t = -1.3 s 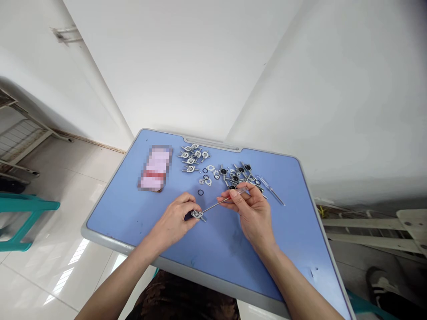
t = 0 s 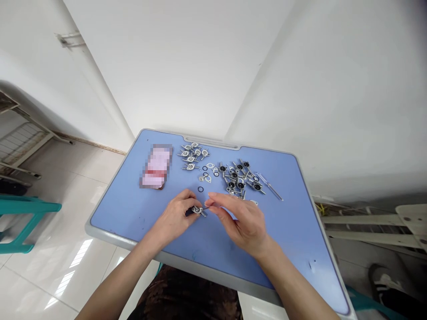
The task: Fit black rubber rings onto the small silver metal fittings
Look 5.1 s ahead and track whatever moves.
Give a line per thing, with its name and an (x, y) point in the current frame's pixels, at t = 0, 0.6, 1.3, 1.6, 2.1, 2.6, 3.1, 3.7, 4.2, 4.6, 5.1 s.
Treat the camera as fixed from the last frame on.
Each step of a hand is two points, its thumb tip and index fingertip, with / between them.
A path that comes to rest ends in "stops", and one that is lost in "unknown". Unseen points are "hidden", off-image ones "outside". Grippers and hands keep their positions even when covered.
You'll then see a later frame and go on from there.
thin screwdriver with clear and red handle: (215, 205) (215, 205) (209, 199) (211, 202) (210, 205) (213, 206) (213, 205) (210, 204) (226, 201) (226, 201) (221, 195)
right hand: (213, 206)/(204, 196) (217, 199)/(206, 184) (209, 194)/(195, 176) (206, 197)/(199, 185) (211, 198)/(199, 181) (213, 198)/(202, 185) (212, 197)/(206, 183) (210, 199)/(200, 184) (228, 190)/(232, 174) (229, 189)/(232, 174) (228, 179)/(231, 172)

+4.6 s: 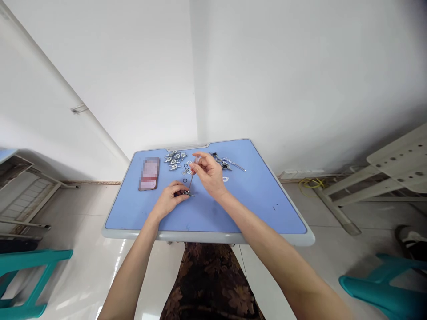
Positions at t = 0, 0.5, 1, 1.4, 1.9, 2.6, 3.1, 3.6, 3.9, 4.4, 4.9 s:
thin screwdriver with clear and red handle: (193, 173) (194, 174) (194, 175) (195, 176) (197, 175) (197, 175) (197, 176) (196, 175) (195, 175) (198, 170) (207, 185)
right hand: (191, 164)/(192, 156) (193, 161)/(197, 157) (193, 161)/(197, 160) (194, 162)/(199, 162) (195, 162)/(200, 162) (195, 161)/(200, 161) (195, 162)/(200, 161) (194, 163)/(196, 159) (194, 162)/(196, 158) (199, 158)/(202, 155) (196, 170)/(192, 169)

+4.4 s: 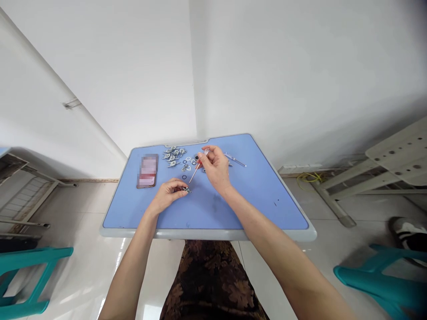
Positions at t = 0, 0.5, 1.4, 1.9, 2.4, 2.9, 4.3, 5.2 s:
thin screwdriver with clear and red handle: (198, 166) (208, 182) hidden hidden hidden (195, 181) (183, 173) (182, 173)
right hand: (199, 154)/(202, 150) (195, 166)/(191, 165) (192, 189)/(192, 191) (192, 188)/(191, 190) (192, 188)/(192, 190) (191, 162)/(190, 173) (184, 174)/(177, 162) (184, 173)/(177, 158)

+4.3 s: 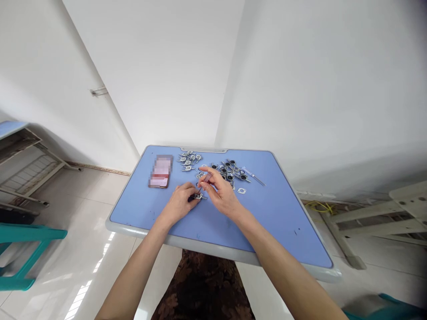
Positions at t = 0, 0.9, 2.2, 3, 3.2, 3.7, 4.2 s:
right hand: (203, 182)/(198, 169) (203, 181)/(199, 164) (212, 174)/(208, 160) (205, 178)/(202, 165) (201, 176)/(201, 165) (208, 176)/(201, 162) (202, 178)/(201, 170)

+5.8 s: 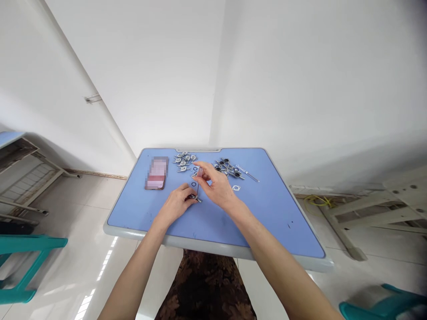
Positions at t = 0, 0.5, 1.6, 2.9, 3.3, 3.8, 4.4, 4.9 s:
small silver metal fitting: (195, 197) (195, 197) (196, 198) (202, 198) (203, 195) (204, 192) stops
thin screwdriver with clear and red handle: (198, 181) (198, 182) (199, 182) (207, 180) (209, 176) stops
left hand: (196, 199)/(197, 198) (196, 199)/(197, 199) (196, 199)/(197, 198) (205, 201)/(206, 198) (206, 198)/(207, 195) stops
right hand: (195, 176)/(191, 167) (195, 176)/(191, 169) (195, 174)/(192, 169) (199, 169)/(198, 160) (202, 167)/(202, 158) (209, 166)/(204, 158) (211, 168)/(204, 159) (211, 170)/(204, 160)

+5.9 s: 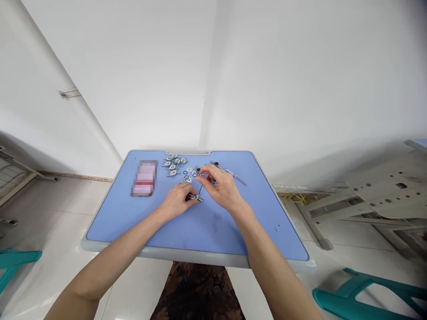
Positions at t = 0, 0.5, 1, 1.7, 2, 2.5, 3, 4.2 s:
right hand: (198, 176)/(198, 175) (202, 176)/(196, 172) (202, 178)/(195, 168) (200, 174)/(199, 163) (200, 171)/(199, 161) (199, 170)/(198, 159) (194, 174)/(190, 167) (198, 173)/(195, 165)

